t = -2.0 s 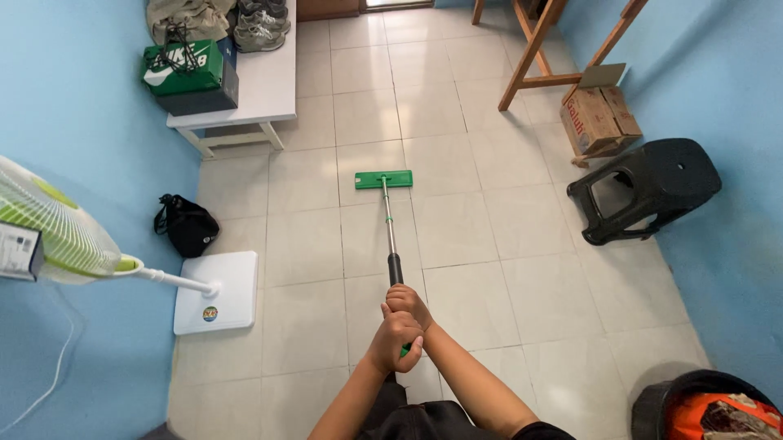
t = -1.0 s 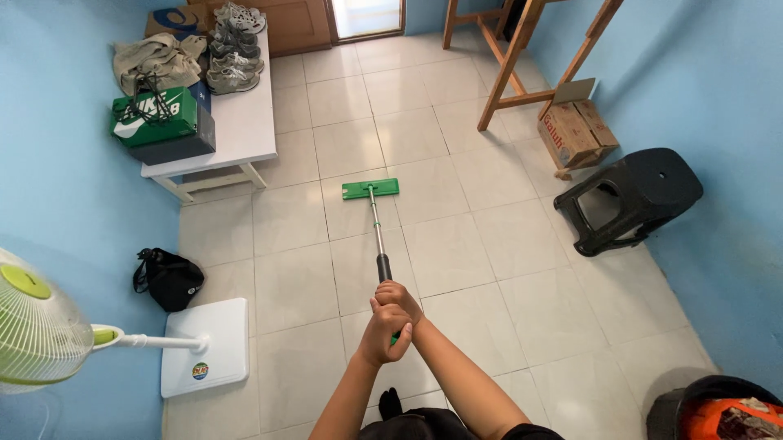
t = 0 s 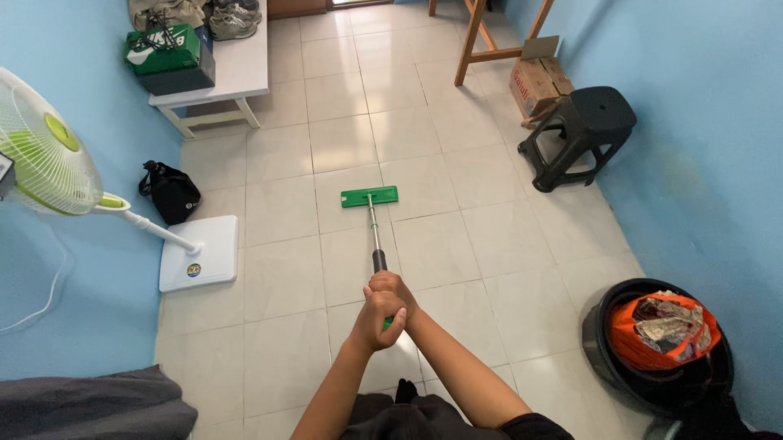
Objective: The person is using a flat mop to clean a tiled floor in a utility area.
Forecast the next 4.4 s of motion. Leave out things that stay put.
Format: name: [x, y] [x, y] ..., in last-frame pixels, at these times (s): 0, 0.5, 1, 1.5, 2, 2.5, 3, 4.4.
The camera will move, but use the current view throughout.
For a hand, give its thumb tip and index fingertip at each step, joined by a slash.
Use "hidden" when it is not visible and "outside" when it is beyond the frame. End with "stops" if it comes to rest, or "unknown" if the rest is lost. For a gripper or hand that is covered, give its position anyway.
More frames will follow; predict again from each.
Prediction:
green flat mop: [374, 226] [392, 324] outside outside outside outside outside outside
left hand: [402, 314]/[393, 326] outside outside outside outside outside outside outside
right hand: [364, 288]/[381, 299] [378, 392]/[396, 404] outside outside outside outside outside outside

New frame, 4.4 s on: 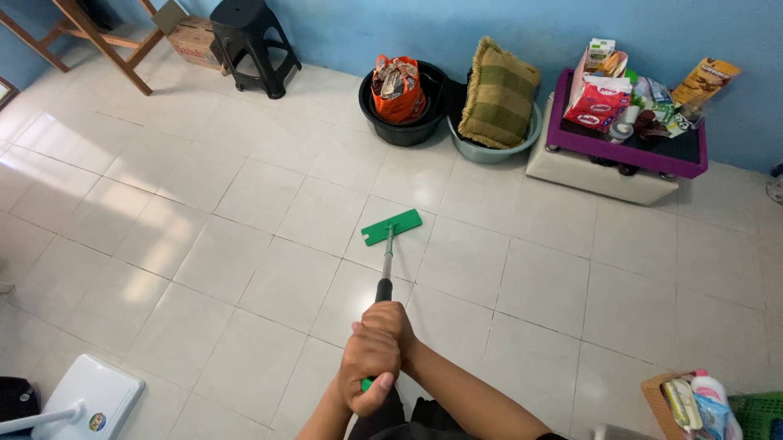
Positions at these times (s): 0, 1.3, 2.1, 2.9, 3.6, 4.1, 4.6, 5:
green flat mop: [388, 254] [345, 167] [283, 336] [334, 296] [388, 200] [358, 254] [306, 390] [329, 335]
left hand: [388, 382]/[382, 381] [332, 286]/[332, 288] outside [279, 434]/[272, 427] [338, 327]/[334, 327] [317, 362]/[314, 366] outside outside
right hand: [355, 331]/[379, 337] [319, 251]/[329, 260] [243, 377]/[257, 393] [289, 361]/[307, 377] [336, 287]/[346, 296] [315, 319]/[327, 327] [250, 397]/[263, 427] [273, 367]/[284, 398]

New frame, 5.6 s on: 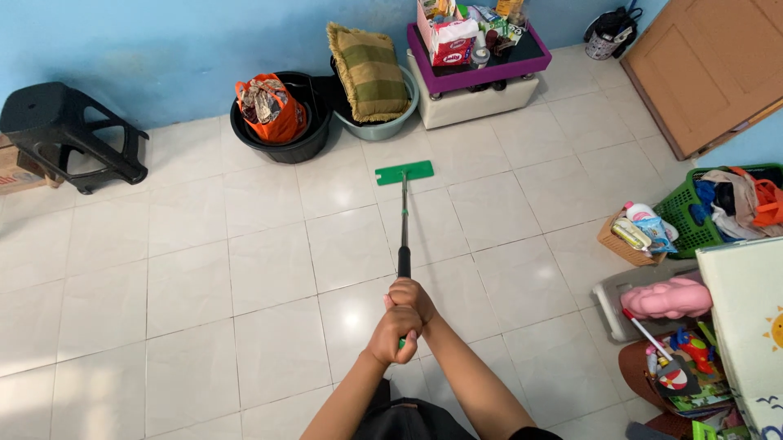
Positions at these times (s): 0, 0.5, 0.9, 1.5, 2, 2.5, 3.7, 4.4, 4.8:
green flat mop: [405, 214] [426, 256] [497, 383] [505, 315] [473, 189] [513, 188] [681, 255] [574, 129] [566, 134]
left hand: [411, 337]/[412, 337] [438, 379]/[439, 381] outside [518, 438]/outside [477, 298]/[473, 302] [529, 288]/[521, 295] [758, 396]/[742, 395] [609, 236]/[608, 234] [596, 247]/[595, 249]
right hand: [385, 295]/[400, 305] [402, 332]/[420, 342] [434, 430]/[461, 437] [467, 366]/[473, 380] [450, 256]/[464, 272] [487, 259]/[503, 266] [653, 323]/[675, 343] [565, 200]/[582, 210] [559, 220]/[576, 225]

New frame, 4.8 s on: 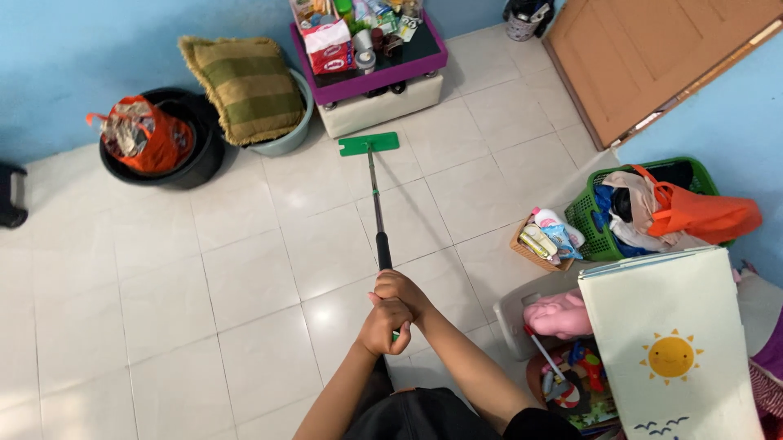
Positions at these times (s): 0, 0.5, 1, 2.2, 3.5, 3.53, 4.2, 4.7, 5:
green flat mop: [376, 196] [422, 344] [390, 372] [286, 194] [323, 252] [317, 249] [204, 204] [164, 158] [151, 122]
left hand: [404, 327]/[404, 329] outside outside [372, 298]/[373, 301] [455, 290]/[453, 291] [448, 285]/[446, 286] [335, 230]/[334, 233] [298, 170]/[300, 172] [280, 124]/[284, 126]
right hand: [368, 296]/[388, 300] [425, 434]/[454, 426] outside [327, 284]/[343, 281] [394, 302]/[414, 288] [388, 298]/[408, 283] [285, 247]/[301, 234] [252, 194]/[266, 183] [234, 150]/[247, 140]

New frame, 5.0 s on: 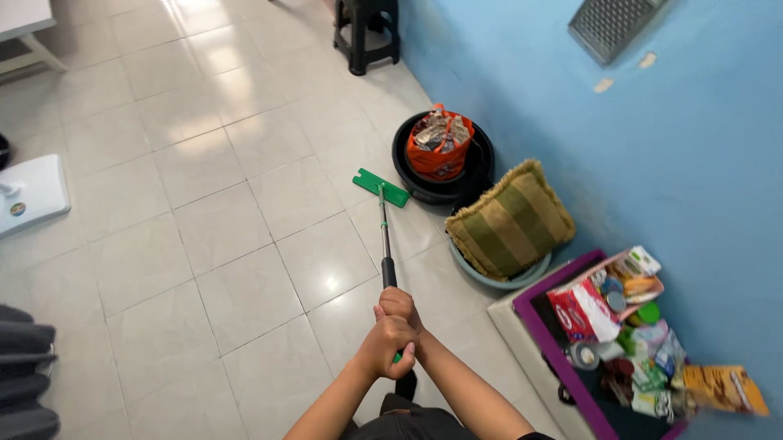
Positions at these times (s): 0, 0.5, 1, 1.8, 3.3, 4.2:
green flat mop: [384, 226] [400, 236] [390, 329] outside [231, 325] [103, 239]
left hand: [408, 353]/[410, 354] [432, 362]/[432, 366] outside outside [353, 420]/[346, 424] [198, 322]/[194, 328]
right hand: [375, 304]/[389, 315] [391, 320]/[410, 328] [385, 420]/[408, 423] outside [296, 409]/[315, 391] [157, 318]/[183, 306]

